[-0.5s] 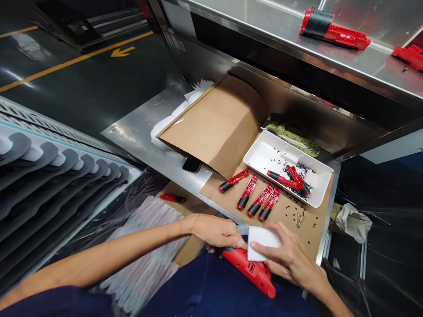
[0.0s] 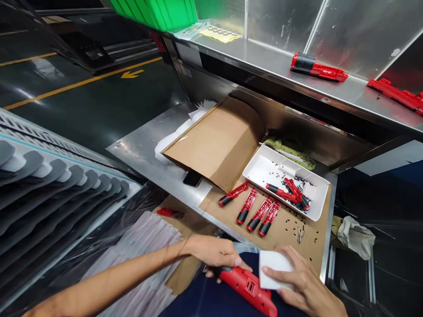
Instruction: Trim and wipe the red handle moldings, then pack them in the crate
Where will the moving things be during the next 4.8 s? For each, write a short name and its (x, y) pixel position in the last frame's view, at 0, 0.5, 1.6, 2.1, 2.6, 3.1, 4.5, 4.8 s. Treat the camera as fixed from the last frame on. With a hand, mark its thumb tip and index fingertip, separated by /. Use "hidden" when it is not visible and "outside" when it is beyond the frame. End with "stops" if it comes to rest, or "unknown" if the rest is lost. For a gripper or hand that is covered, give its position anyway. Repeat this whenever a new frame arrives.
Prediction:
white sponge block: (275, 269) (288, 193) stops
red and black handle molding: (246, 287) (231, 211) (272, 228) (274, 228) (267, 221) (266, 221) (252, 216) (250, 214)
red and black handle molding: (247, 205) (247, 205) (254, 227) (257, 225) (250, 202) stops
red and black handle molding: (233, 194) (233, 194) (233, 194) (233, 194) (236, 192) (234, 193) (241, 216) (239, 214)
left hand: (246, 267)/(253, 280) (227, 213)/(233, 207) (251, 232)/(262, 226) (253, 231)/(261, 226) (237, 203)/(234, 190) (231, 202)/(231, 196) (241, 231)/(247, 225) (239, 229)/(246, 223)
right hand: (272, 290)/(257, 272) (286, 197)/(289, 185) (276, 250)/(266, 236) (270, 250)/(268, 230) (270, 242)/(265, 225) (271, 245)/(266, 228) (262, 241)/(257, 224) (260, 238)/(255, 221)

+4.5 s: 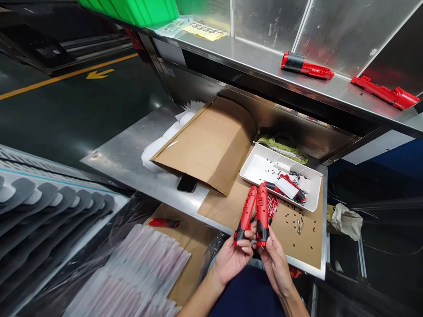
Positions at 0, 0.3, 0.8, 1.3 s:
red and black handle molding: (262, 214) (259, 213) (288, 223) (290, 222)
red and black handle molding: (246, 216) (244, 214) (239, 211) (261, 205)
left hand: (245, 231)/(250, 224) (243, 229)/(249, 223) (237, 215)/(247, 212) (255, 204)/(263, 215)
right hand: (268, 237)/(260, 222) (266, 235)/(258, 220) (287, 239)/(289, 228) (283, 186)/(284, 179)

